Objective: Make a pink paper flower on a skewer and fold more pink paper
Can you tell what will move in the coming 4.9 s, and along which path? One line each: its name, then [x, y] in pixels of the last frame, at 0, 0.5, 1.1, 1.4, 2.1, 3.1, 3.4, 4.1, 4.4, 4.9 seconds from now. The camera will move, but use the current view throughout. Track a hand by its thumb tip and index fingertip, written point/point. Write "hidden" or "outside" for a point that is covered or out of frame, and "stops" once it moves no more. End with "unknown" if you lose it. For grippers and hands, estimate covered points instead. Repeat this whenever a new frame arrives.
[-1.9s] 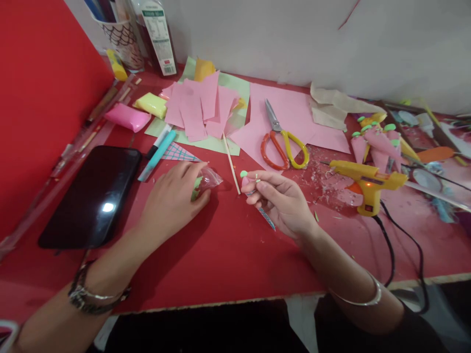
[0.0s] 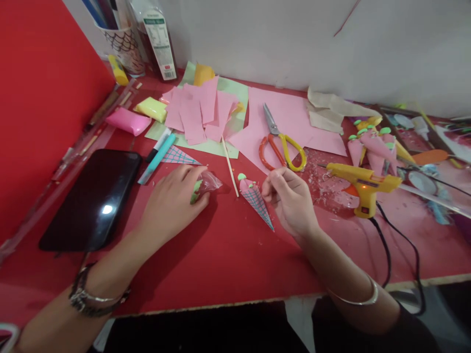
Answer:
checkered paper cone with pink flower and green clay top: [255, 200] [255, 200] [255, 200] [248, 189] [250, 187] [236, 202] stops
clear bag of green clay: [203, 185] [204, 185] [204, 184] [205, 183] hidden [189, 196] stops
left hand: [201, 191]/[206, 172] [201, 189]/[206, 172] [200, 189]/[207, 173] [202, 189]/[206, 172] [225, 197]/[227, 177] [247, 212]/[239, 203] [245, 210]/[238, 206] [246, 212]/[244, 210] stops
right hand: [271, 171]/[271, 186] [276, 167]/[271, 181] [262, 174]/[258, 179] [239, 196]/[234, 199] [247, 192]/[238, 195] [256, 192]/[239, 188] [256, 194]/[244, 183] [250, 201]/[234, 197] [247, 201]/[242, 202] [250, 203]/[240, 200]

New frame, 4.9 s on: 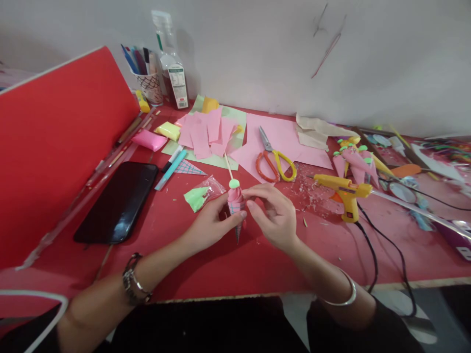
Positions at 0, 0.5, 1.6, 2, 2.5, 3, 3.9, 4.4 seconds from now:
checkered paper cone with pink flower and green clay top: [235, 204] [234, 203] [226, 211] [233, 212] [242, 207] [228, 214] [229, 215] [234, 211]
left hand: [245, 211]/[243, 209] [244, 209]/[241, 208] [236, 208]/[241, 200] [239, 214]/[246, 205] [249, 222]/[241, 191] [248, 223]/[246, 196] [241, 217]/[246, 203] [250, 228]/[245, 202]
right hand: [248, 202]/[240, 198] [248, 203]/[236, 201] [243, 213]/[233, 194] [233, 217]/[228, 209] [233, 212]/[232, 214] [242, 212]/[230, 205] [242, 211]/[232, 207] [234, 215]/[233, 214]

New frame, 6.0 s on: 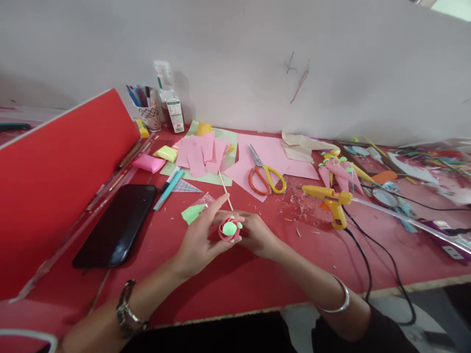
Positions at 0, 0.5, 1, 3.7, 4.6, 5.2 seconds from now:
checkered paper cone with pink flower and green clay top: [230, 229] [231, 233] [230, 237] [396, 192] [356, 175] [358, 173]
left hand: [240, 234]/[232, 194] [242, 237]/[239, 200] [241, 238]/[246, 224] [230, 220]/[229, 210] [232, 225]/[234, 218] [231, 224]/[233, 217]
right hand: [223, 237]/[219, 233] [224, 233]/[222, 236] [224, 233]/[221, 237] [378, 198]/[370, 198] [355, 186]/[348, 187] [367, 181]/[377, 166]

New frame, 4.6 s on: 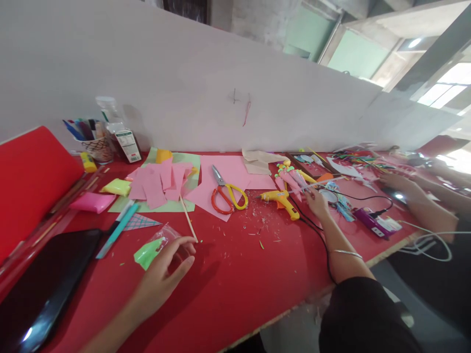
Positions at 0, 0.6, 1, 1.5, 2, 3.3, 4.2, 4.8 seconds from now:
clear bag of green clay: [152, 249] [152, 249] [152, 249] [152, 249] [152, 249] [171, 249] [159, 240] [162, 239]
yellow hot glue gun: [281, 200] [281, 200] [282, 204] [287, 202] [287, 202] [278, 215] stops
left hand: [191, 255]/[194, 246] [190, 254]/[194, 245] [190, 256]/[195, 247] [187, 257]/[196, 250] [178, 260]/[185, 257] [176, 252]/[177, 229] [150, 236]/[158, 232] [162, 241]/[167, 231]
right hand: [303, 190]/[299, 192] [307, 186]/[312, 172] [278, 211]/[280, 192] [284, 209]/[287, 199] [286, 213]/[293, 218] [206, 233]/[204, 238] [191, 207]/[190, 210] [218, 178]/[222, 174]

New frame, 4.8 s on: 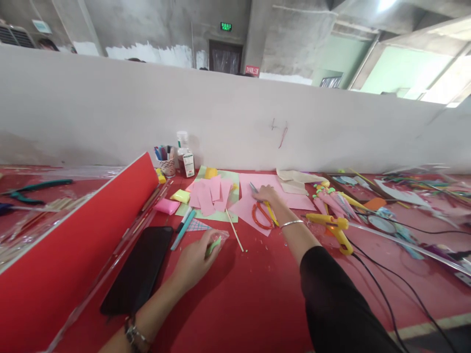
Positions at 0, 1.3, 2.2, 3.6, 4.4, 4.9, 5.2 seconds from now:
clear bag of green clay: [215, 243] [202, 243] stops
large pink paper sheet: [258, 198] [258, 198] [262, 194] [278, 182] [251, 212] [242, 228] [239, 230]
left hand: [219, 243]/[220, 236] [255, 237]/[258, 224] [256, 224]/[256, 222] [253, 236]/[253, 225] [226, 212]/[226, 211] [244, 253]/[249, 248] [234, 242]/[237, 251]

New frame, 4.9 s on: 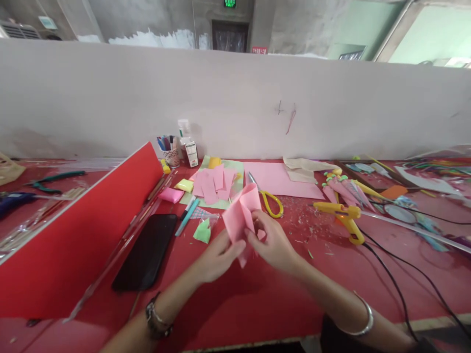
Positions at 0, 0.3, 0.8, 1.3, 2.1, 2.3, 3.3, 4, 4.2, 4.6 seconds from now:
large pink paper sheet: [242, 216] [239, 218] [242, 233] [243, 231] [243, 235] [244, 235] [242, 246] [246, 259] [255, 274] [248, 277]
left hand: [244, 241]/[250, 236] [235, 229]/[238, 238] [237, 238]/[241, 243] [247, 253]/[244, 277] [248, 255]/[240, 282] [249, 257]/[240, 281] [240, 244]/[243, 239] [225, 231]/[232, 212] [236, 241]/[246, 245] [223, 244]/[219, 257]
right hand: [249, 232]/[249, 228] [245, 240]/[241, 226] [247, 229]/[246, 229] [248, 227]/[247, 229] [253, 222]/[255, 233] [252, 222]/[263, 236] [253, 222]/[258, 239] [249, 236]/[266, 249] [242, 245]/[256, 257] [240, 254]/[262, 262]

